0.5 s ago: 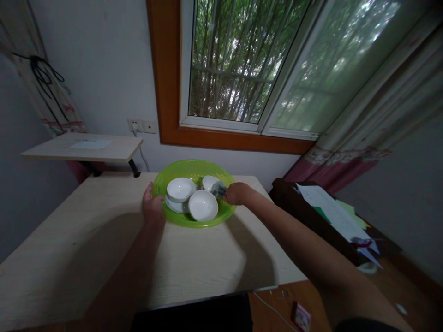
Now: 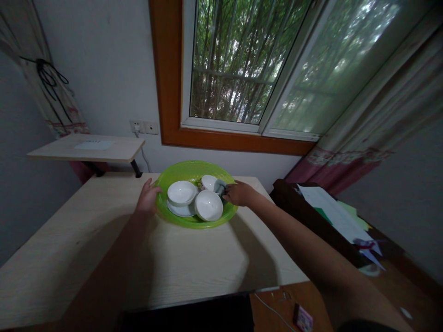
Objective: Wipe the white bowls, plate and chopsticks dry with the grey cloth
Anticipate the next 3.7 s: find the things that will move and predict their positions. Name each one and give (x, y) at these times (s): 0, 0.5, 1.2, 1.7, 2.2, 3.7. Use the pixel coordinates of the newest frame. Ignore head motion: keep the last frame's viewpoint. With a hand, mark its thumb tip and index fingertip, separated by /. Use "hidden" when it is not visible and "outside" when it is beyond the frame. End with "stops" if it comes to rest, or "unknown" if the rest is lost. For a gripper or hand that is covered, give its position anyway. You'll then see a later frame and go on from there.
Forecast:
grey cloth: (221, 189) (222, 188) (223, 184) (228, 191) (222, 216) hidden
left hand: (164, 191)/(153, 178) (166, 196)/(154, 181) (167, 191)/(168, 176) (167, 197)/(155, 185) (170, 203)/(155, 188) (169, 199)/(168, 185)
right hand: (224, 197)/(228, 198) (225, 197)/(232, 200) (224, 197)/(228, 196) (224, 200)/(234, 204) (221, 214)/(232, 217) unknown

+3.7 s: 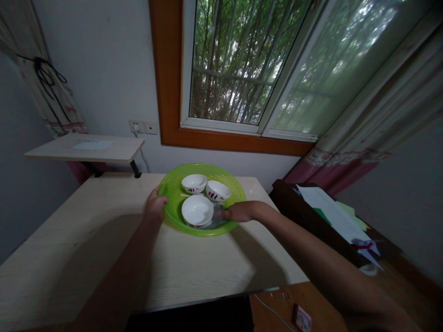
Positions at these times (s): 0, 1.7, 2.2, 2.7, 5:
grey cloth: hidden (224, 214) (225, 207) (226, 201) (173, 201)
left hand: (169, 200)/(168, 185) (168, 196)/(170, 179) (168, 196)/(171, 180) (168, 196)/(171, 180) (160, 181)/(171, 183)

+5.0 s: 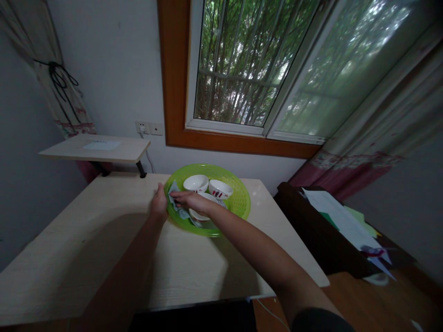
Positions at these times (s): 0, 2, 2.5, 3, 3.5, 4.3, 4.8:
left hand: (165, 182)/(175, 183) (167, 191)/(170, 180) (167, 192)/(170, 180) (167, 191)/(170, 182) (167, 192)/(162, 186) (163, 188)/(155, 184) (166, 197)/(163, 187)
right hand: (174, 200)/(168, 197) (233, 189)/(223, 190) (235, 204)/(232, 196) (232, 190)/(223, 189) (235, 200)/(234, 190) (234, 196)/(232, 189) (234, 195)/(232, 189)

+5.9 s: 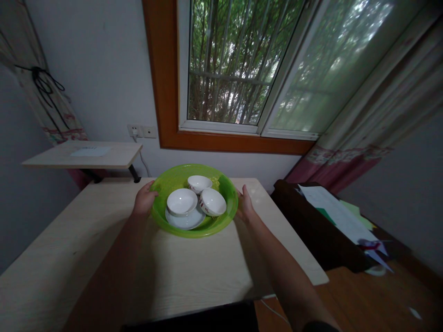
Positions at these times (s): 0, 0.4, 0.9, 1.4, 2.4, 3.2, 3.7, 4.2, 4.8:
left hand: (161, 193)/(161, 181) (160, 194)/(160, 182) (161, 191)/(160, 181) (160, 194)/(161, 181) (163, 202)/(155, 192) (157, 194)/(144, 185) (158, 199)/(159, 189) (160, 199)/(155, 187) (157, 203)/(156, 190)
right hand: (242, 184)/(228, 184) (243, 203)/(233, 201) (240, 188)/(226, 187) (243, 203)/(232, 199) (244, 202)/(232, 197) (244, 206)/(234, 202) (242, 200)/(231, 197) (242, 195)/(231, 192) (241, 200)/(230, 197)

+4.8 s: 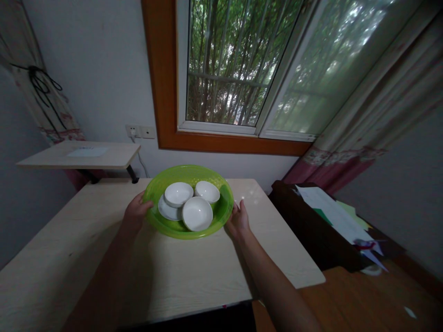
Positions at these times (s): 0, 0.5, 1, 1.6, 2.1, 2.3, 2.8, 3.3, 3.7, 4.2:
left hand: (155, 204)/(154, 191) (155, 200)/(148, 191) (159, 209)/(153, 200) (156, 203)/(142, 193) (156, 206)/(150, 190) (155, 200)/(156, 184) (157, 199)/(143, 189) (157, 206)/(151, 187) (155, 198)/(148, 184) (153, 200)/(153, 184)

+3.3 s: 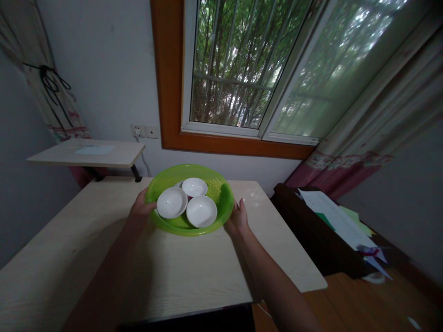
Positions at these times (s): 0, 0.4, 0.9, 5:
left hand: (160, 205)/(154, 186) (158, 197)/(151, 183) (156, 199)/(156, 183) (157, 210)/(150, 199)

